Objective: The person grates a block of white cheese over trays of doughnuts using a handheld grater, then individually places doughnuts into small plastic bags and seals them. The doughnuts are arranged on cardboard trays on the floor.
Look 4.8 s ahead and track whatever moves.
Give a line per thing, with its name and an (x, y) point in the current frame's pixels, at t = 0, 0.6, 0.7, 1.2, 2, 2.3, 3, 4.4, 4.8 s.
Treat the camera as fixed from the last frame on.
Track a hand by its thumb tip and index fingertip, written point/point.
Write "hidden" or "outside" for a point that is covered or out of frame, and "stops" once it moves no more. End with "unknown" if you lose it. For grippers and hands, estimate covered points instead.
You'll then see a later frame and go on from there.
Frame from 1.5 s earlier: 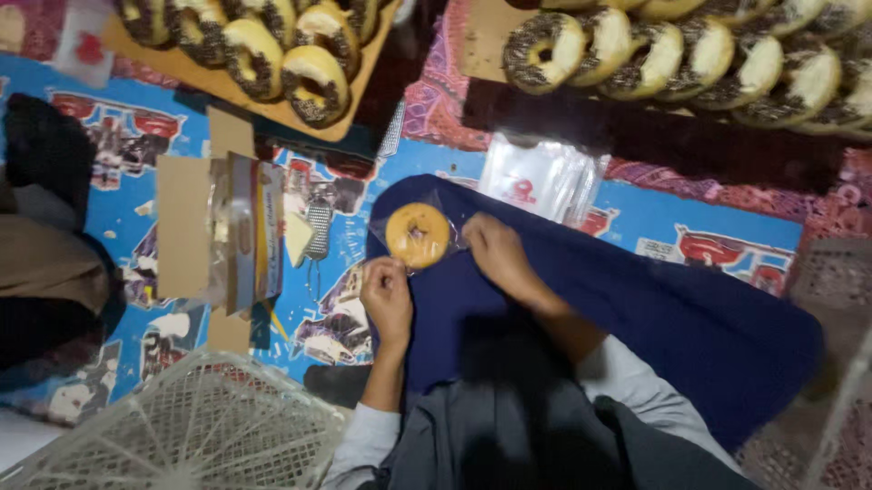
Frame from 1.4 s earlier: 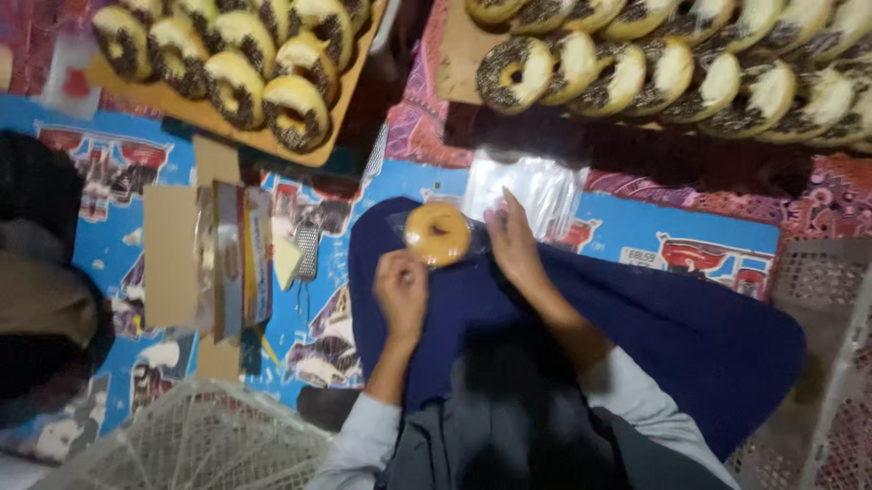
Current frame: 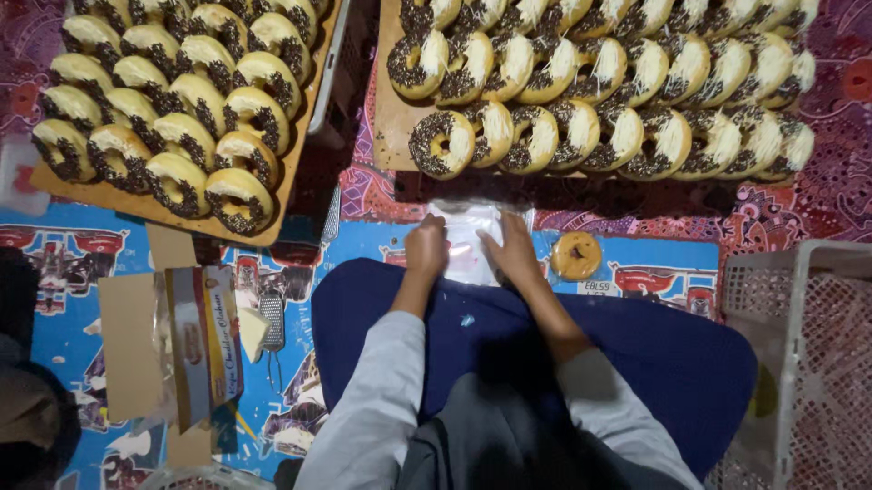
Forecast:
chocolate and cheese doughnut: (441, 144) (441, 144) (441, 144) (441, 144) (402, 203) (375, 288) (354, 338) (357, 299) (400, 295)
clear plastic bag with red logo: (467, 245) (457, 242) (452, 257) (371, 204) (395, 204) (372, 286) (359, 326) (359, 297) (403, 295)
left hand: (442, 233)/(443, 231) (422, 220)/(415, 208) (451, 244)/(445, 228) (348, 199)/(345, 175) (411, 262)/(375, 219) (388, 316)/(383, 302) (353, 324)/(354, 315) (333, 328)/(338, 335) (382, 317)/(382, 327)
right hand: (481, 235)/(498, 212) (467, 244)/(465, 219) (456, 251)/(450, 223) (452, 196)/(476, 112) (403, 237)/(434, 179) (405, 298)/(397, 258) (354, 319)/(331, 298) (402, 285)/(405, 290) (451, 272)/(459, 261)

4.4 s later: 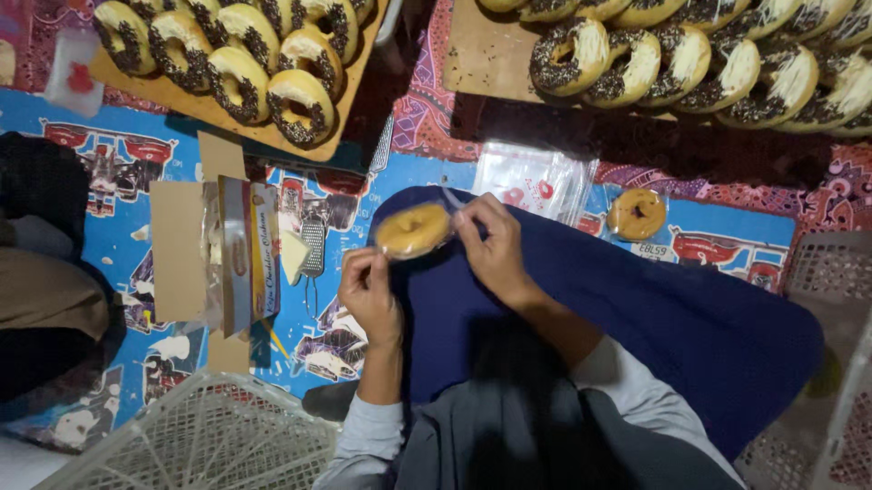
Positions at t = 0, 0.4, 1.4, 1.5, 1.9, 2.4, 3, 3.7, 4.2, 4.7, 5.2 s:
chocolate and cheese doughnut: (413, 230) (452, 235) (646, 215) stops
chocolate and cheese doughnut: (570, 57) (570, 57) (570, 57) (570, 57) (570, 57) (568, 60) (519, 163) (509, 169) (425, 276) (447, 270) (456, 264)
clear plastic bag with red logo: (414, 229) (454, 235) (646, 215) stops
clear plastic bag with red logo: hidden hidden (535, 189) (537, 175) (555, 147) (466, 141) (503, 149) (508, 162) (431, 264) (450, 259) (461, 254)
left hand: (383, 259)/(387, 268) (432, 254)/(431, 264) (516, 175)/(515, 160) (504, 172)/(506, 161) (549, 208)/(546, 190) (445, 129)/(442, 118) (423, 121)/(447, 89) (526, 244)/(524, 230) (399, 268)/(403, 263) (417, 272)/(420, 262) (427, 269)/(431, 260)
right hand: (460, 221)/(462, 227) (503, 219)/(512, 207) (540, 195)/(541, 186) (565, 172)/(576, 149) (545, 184)/(559, 134) (571, 111)/(609, 20) (506, 198)/(541, 129) (507, 198)/(530, 134) (419, 277)/(421, 269) (472, 190)/(475, 167) (500, 180)/(502, 173)

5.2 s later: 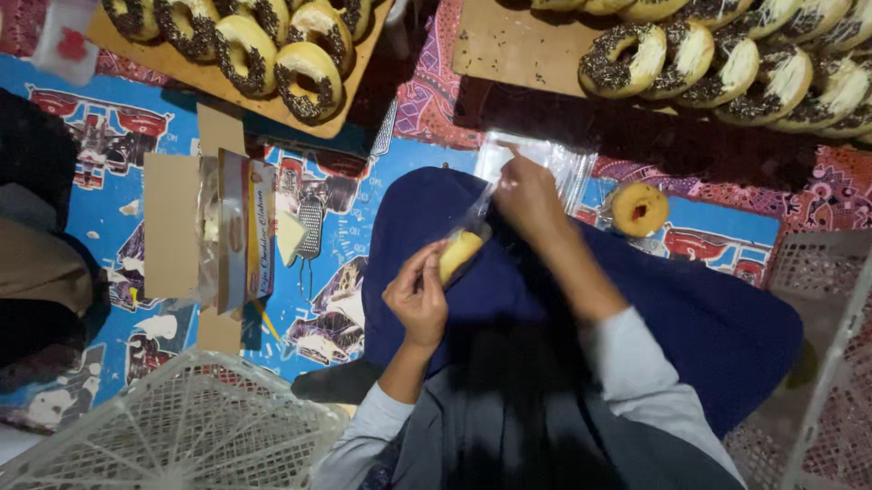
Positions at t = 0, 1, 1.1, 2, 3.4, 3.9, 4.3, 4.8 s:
chocolate and cheese doughnut: (459, 255) (450, 249) (451, 245) (624, 217) hidden hidden hidden hidden
clear plastic bag with red logo: (463, 245) (447, 249) (448, 245) (618, 218) hidden hidden hidden hidden
clear plastic bag with red logo: hidden hidden hidden hidden (539, 175) (563, 205) (581, 181) (583, 154)
white perforated plastic crate: (824, 361) (824, 361) (824, 361) (824, 361) outside (852, 320) stops
left hand: (430, 258)/(435, 249) (414, 260)/(417, 281) (420, 262)/(420, 280) (600, 220)/(587, 216) (520, 166)/(521, 160) (551, 167)/(550, 120) (548, 158)/(552, 150) (559, 149)/(553, 108)
right hand: (504, 174)/(506, 167) (479, 235)/(483, 247) (480, 242)/(485, 253) (636, 202)/(660, 198) (785, 360)/(843, 355) (585, 190)/(584, 181) (619, 171)/(623, 151) (564, 178)/(569, 143)

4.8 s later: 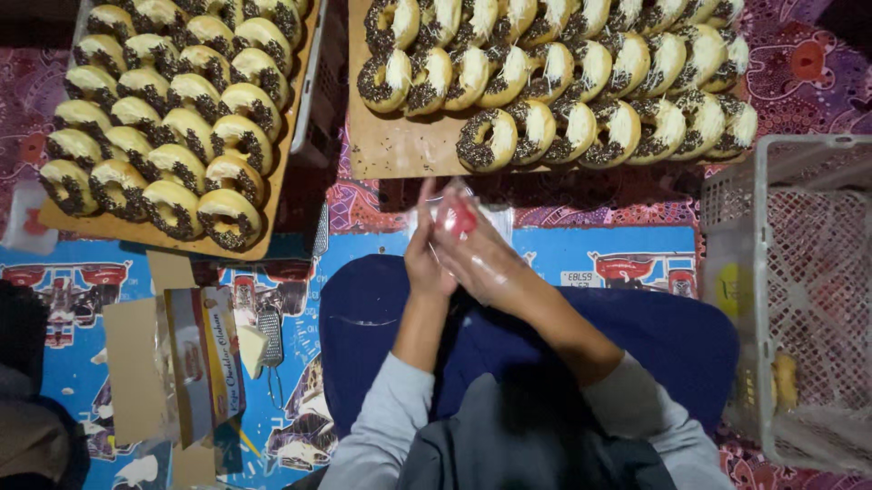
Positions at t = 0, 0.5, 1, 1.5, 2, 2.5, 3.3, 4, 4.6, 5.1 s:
chocolate and cheese doughnut: (486, 140) (483, 153) (425, 208) (379, 289) (329, 367) (343, 353) (404, 295) (534, 242) stops
clear plastic bag with red logo: (463, 231) (405, 208) (407, 205) (359, 293) (305, 373) (327, 353) (399, 295) (534, 242) stops
clear plastic bag with red logo: hidden hidden hidden hidden hidden hidden hidden (449, 241) (441, 217) (442, 215)
left hand: (441, 231)/(429, 198) (377, 192)/(385, 186) (381, 208)/(418, 179) (377, 302)/(377, 291) (352, 332)/(354, 323) (330, 344)/(327, 323) (396, 315)/(394, 320) (442, 248)/(430, 224) (456, 258)/(456, 254) (474, 275)/(474, 273)
right hand: (453, 255)/(446, 225) (483, 194)/(504, 130) (432, 236)/(456, 174) (409, 299)/(408, 268) (351, 344)/(332, 322) (394, 337)/(383, 319) (447, 283)/(450, 274) (456, 244)/(459, 231) (462, 248)/(447, 218) (460, 249)/(455, 222)

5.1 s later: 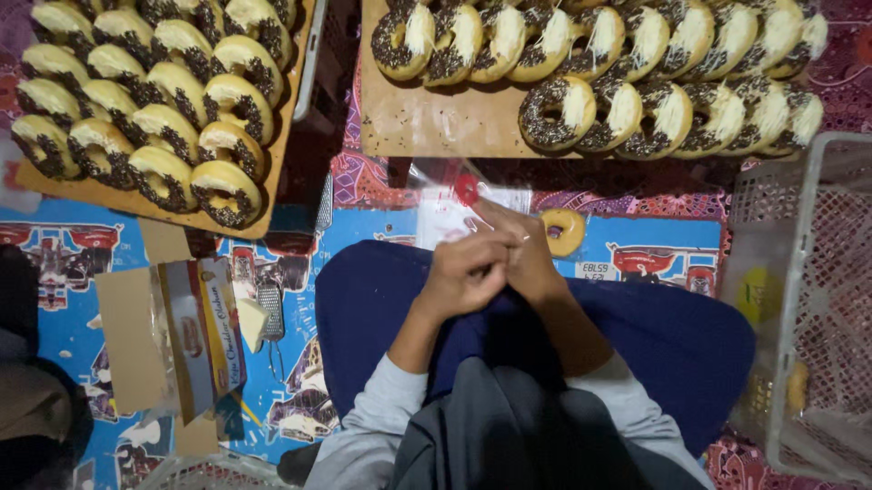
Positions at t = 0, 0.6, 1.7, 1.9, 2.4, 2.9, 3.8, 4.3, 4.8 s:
chocolate and cheese doughnut: (557, 113) (557, 113) (490, 220) (517, 233) (484, 128) (494, 116) (494, 116) (478, 185) (414, 191)
clear plastic bag with red logo: (461, 193) (458, 215) (421, 186) (423, 197) (398, 201) (443, 224) (432, 213) (376, 183) (401, 196)
left hand: (492, 261)/(494, 259) (420, 182)/(406, 170) (402, 150)/(394, 127) (401, 151)/(397, 128) (388, 176)/(389, 157) (435, 227)/(427, 203) (409, 187)/(401, 161) (340, 168)/(363, 155) (455, 245)/(400, 200)
right hand: (478, 232)/(474, 202) (478, 231)/(494, 213) (479, 248)/(509, 187) (500, 261)/(529, 200) (463, 169)/(512, 99) (464, 228)/(465, 220) (443, 238)/(438, 211) (470, 213)/(504, 160) (421, 219)/(443, 156)

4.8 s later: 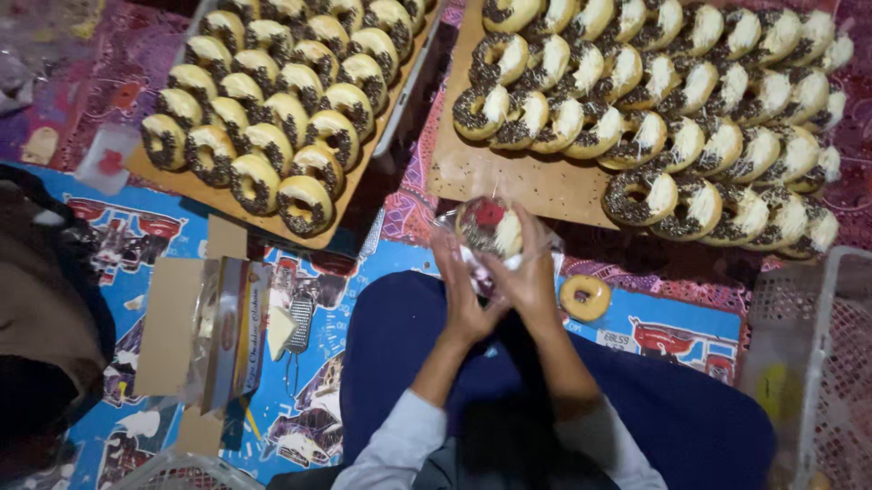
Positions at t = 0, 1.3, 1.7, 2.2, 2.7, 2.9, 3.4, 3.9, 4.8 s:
chocolate and cheese doughnut: (490, 229) (395, 358) (401, 340) (406, 344) (440, 321) (530, 310) (590, 294) stops
clear plastic bag with red logo: (486, 229) (401, 347) (402, 328) (406, 341) (440, 320) (530, 311) (590, 294) stops
clear plastic bag with red logo: hidden hidden hidden hidden hidden hidden (501, 276) (495, 260) (460, 217)
left hand: (506, 286)/(463, 239) (395, 329)/(403, 326) (392, 335)/(398, 325) (370, 319)/(390, 320) (415, 332)/(415, 338) (501, 295)/(497, 295) (494, 278)/(493, 270) (475, 241)/(475, 235) (473, 231)/(467, 238)
right hand: (479, 259)/(507, 208) (412, 342)/(395, 318) (476, 322)/(469, 298) (430, 313)/(422, 314) (473, 321)/(481, 321) (543, 286)/(545, 282) (527, 264)/(546, 249) (505, 251)/(504, 233) (479, 230)/(474, 201)

